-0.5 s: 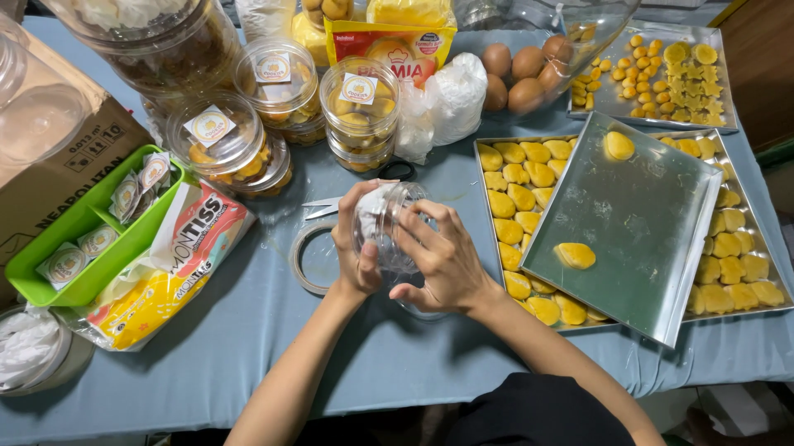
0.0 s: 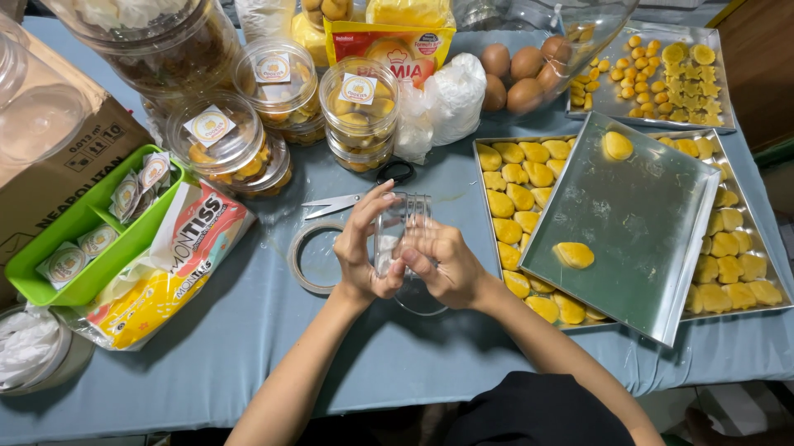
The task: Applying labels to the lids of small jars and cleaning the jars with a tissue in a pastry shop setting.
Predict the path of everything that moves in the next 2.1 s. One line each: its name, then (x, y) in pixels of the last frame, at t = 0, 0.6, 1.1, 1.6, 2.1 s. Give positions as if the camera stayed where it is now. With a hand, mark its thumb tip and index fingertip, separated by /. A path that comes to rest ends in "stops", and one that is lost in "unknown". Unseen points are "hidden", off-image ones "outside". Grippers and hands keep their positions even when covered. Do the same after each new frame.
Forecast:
small clear plastic jar: (398, 233) (375, 218) (382, 224) (389, 223) (400, 234)
crumpled white tissue: (390, 253) (422, 239) (383, 203) (370, 207) (398, 259)
left hand: (412, 267)/(393, 198) (363, 238)/(352, 173) (364, 231)/(365, 172) (364, 231)/(375, 175) (419, 267)/(403, 200)
right hand: (400, 252)/(402, 273) (414, 256)/(419, 250) (407, 259)/(396, 203) (384, 309)/(376, 233) (404, 235)/(406, 277)

